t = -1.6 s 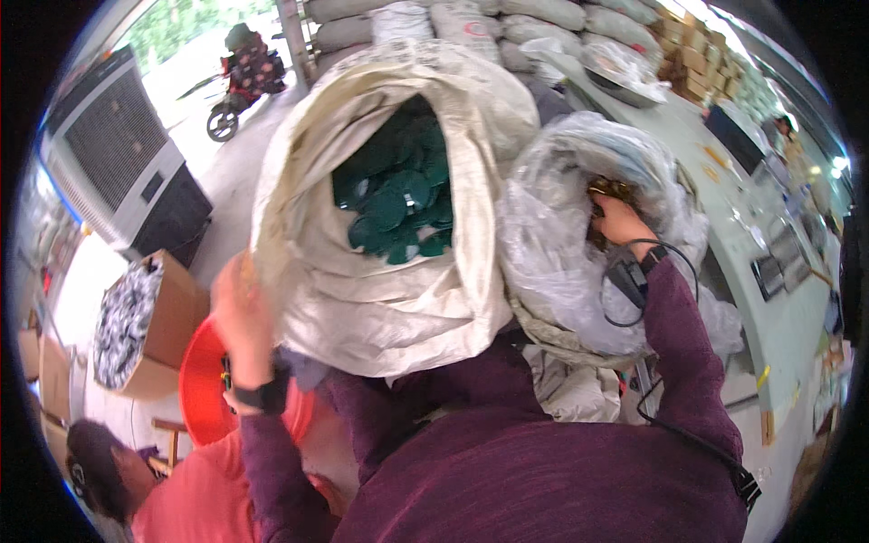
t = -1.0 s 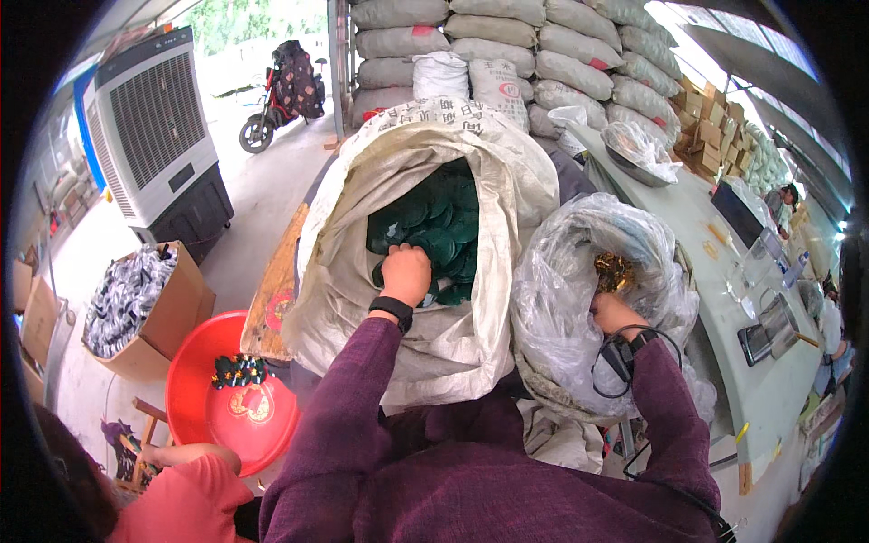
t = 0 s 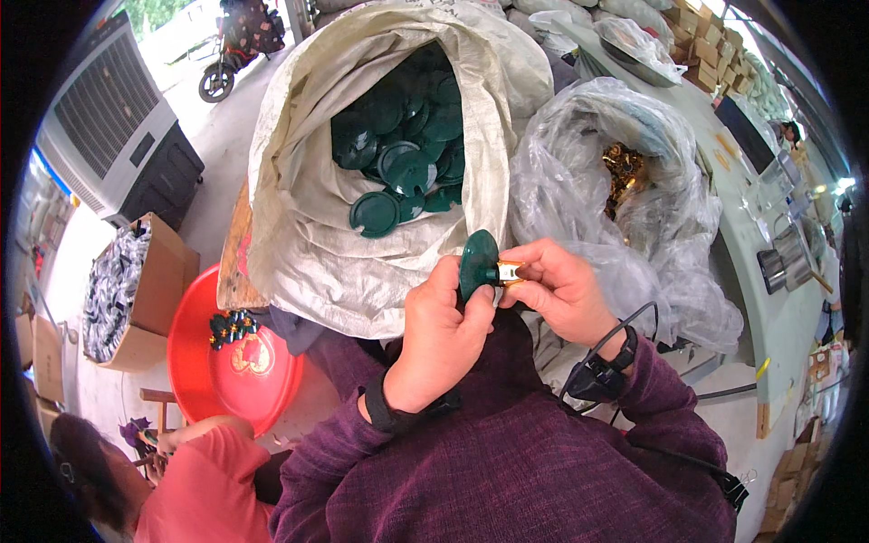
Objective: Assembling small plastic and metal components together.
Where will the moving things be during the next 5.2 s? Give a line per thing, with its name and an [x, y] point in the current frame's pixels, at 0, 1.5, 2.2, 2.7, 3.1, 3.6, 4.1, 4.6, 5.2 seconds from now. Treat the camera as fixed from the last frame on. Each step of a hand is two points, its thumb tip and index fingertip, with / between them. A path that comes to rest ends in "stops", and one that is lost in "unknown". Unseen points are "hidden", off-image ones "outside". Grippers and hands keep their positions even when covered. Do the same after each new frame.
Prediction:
green plastic disc: [373, 213] hidden [383, 213] [462, 282] [455, 280] [435, 273] hidden hidden hidden
small gold fitting: hidden hidden [615, 212] [495, 276] [486, 282] [453, 285] hidden hidden hidden
left hand: [484, 288]/[482, 274] [392, 224]/[388, 205] [381, 219]/[375, 221] [464, 290]/[469, 278] [464, 300]/[459, 283] [434, 308]/[432, 273] [180, 272]/[152, 256] [418, 188]/[395, 178] [414, 203]/[400, 200]
right hand: [513, 288]/[504, 260] [607, 212]/[595, 197] [613, 226]/[609, 191] [500, 289]/[487, 259] [484, 298]/[476, 266] [459, 291]/[458, 294] [606, 221]/[603, 213] [595, 222]/[591, 211] [591, 226]/[587, 211]

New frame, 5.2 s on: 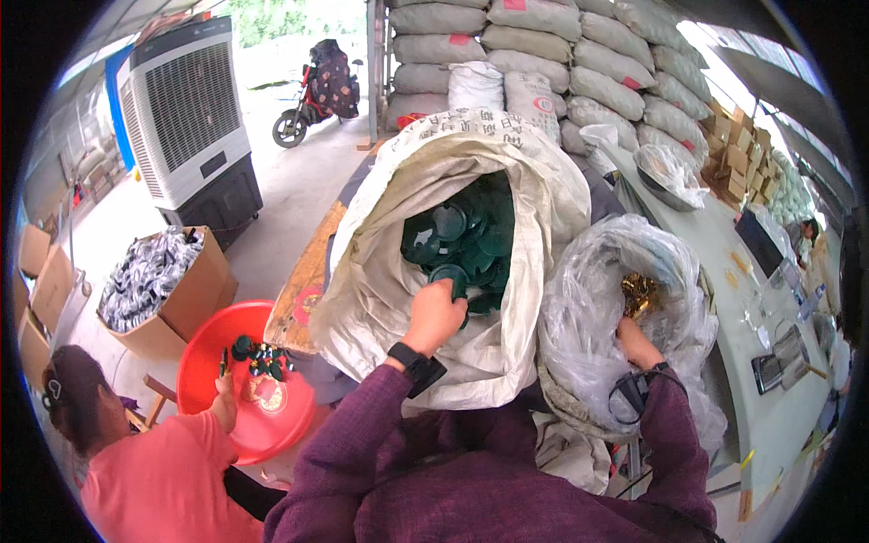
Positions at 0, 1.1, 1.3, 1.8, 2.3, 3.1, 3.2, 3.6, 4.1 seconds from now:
green plastic disc: [449, 281] [522, 368] [519, 371] [470, 372] hidden hidden hidden hidden hidden
small gold fitting: hidden [543, 378] [534, 382] [487, 370] hidden hidden hidden hidden hidden
green plastic disc: hidden [451, 316] [451, 316] [451, 316] [451, 316] [451, 312] [452, 320] [444, 320] [513, 341]
small gold fitting: hidden hidden hidden hidden hidden hidden hidden [633, 319] [578, 355]
left hand: [460, 301]/[449, 297] [520, 389]/[510, 384] [516, 394]/[509, 385] [461, 381]/[464, 366] [264, 302]/[250, 278] [451, 325]/[444, 313] [447, 333]/[441, 323] [439, 338]/[428, 337] [510, 363]/[503, 365]
right hand: [605, 341]/[604, 327] [536, 394]/[540, 373] [534, 393]/[537, 377] [525, 381]/[521, 373] [621, 346]/[618, 338] [630, 322]/[619, 320] [624, 324]/[615, 324] [634, 321]/[637, 312] [582, 369]/[580, 346]

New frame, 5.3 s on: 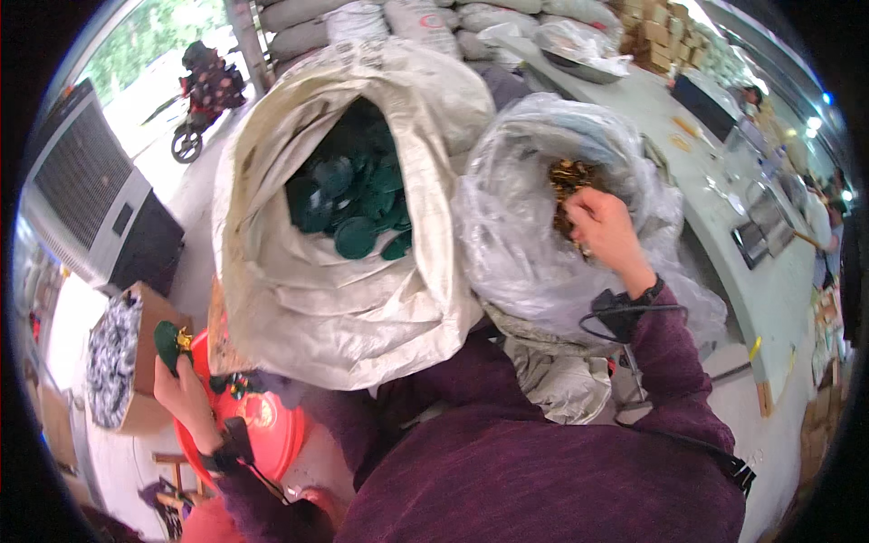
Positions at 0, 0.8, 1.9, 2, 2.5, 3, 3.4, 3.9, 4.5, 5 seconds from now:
green plastic disc: [398, 246] hidden [430, 354] [430, 355] [419, 356] [309, 375] [192, 375] hidden hidden hidden
small gold fitting: hidden hidden [454, 349] [449, 350] [427, 359] [332, 365] hidden hidden hidden hidden
green plastic disc: [356, 238] [356, 238] [356, 238] [356, 238] [356, 238] [356, 238] [356, 238] hidden hidden [355, 271]
left hand: [179, 355]/[173, 339] [407, 248]/[404, 241] [429, 342]/[432, 332] [430, 331]/[431, 330] [417, 352]/[418, 336] [299, 358]/[305, 351] [165, 374]/[146, 351] [356, 248]/[350, 220] [348, 260]/[339, 263] [353, 286]/[343, 290]
right hand: [571, 212]/[570, 211] [556, 230]/[541, 238] [467, 360]/[449, 340] [464, 358]/[446, 341] [442, 366]/[427, 350] [457, 312]/[451, 296] [567, 205]/[564, 191] [553, 236]/[549, 225] [540, 251]/[535, 245] [565, 223]/[556, 213]

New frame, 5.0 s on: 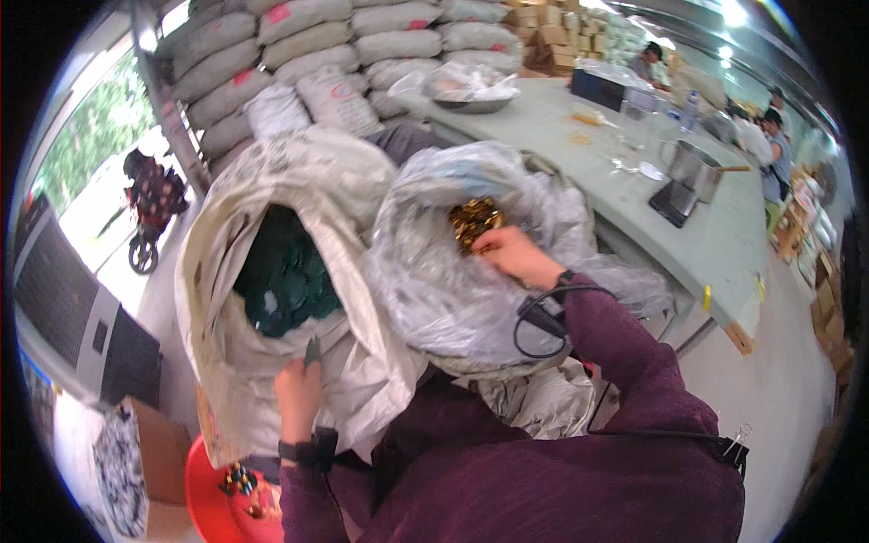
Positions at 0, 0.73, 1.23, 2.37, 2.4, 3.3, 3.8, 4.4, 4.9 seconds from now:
green plastic disc: [312, 353] [352, 362] [371, 371] [372, 372] [371, 374] hidden hidden hidden hidden
small gold fitting: hidden [432, 311] [397, 374] [395, 364] [395, 366] hidden hidden hidden hidden
small gold fitting: hidden [441, 297] [404, 361] [399, 354] [398, 356] [417, 313] [460, 322] [384, 356] [376, 366]
green plastic disc: hidden hidden hidden hidden hidden hidden hidden [288, 357] [350, 380]
left hand: [313, 366]/[307, 372] [353, 373]/[362, 372] [381, 391]/[383, 382] [385, 400]/[375, 390] [383, 400]/[374, 390] [181, 446]/[156, 435] [273, 312]/[256, 296] [296, 372]/[276, 354] [359, 389]/[360, 388]
right hand: [485, 257]/[474, 251] [441, 304]/[436, 297] [404, 357]/[387, 359] [409, 371]/[380, 364] [406, 372]/[378, 363] [420, 323]/[404, 304] [465, 336]/[452, 310] [391, 368]/[376, 350] [383, 380]/[365, 359]

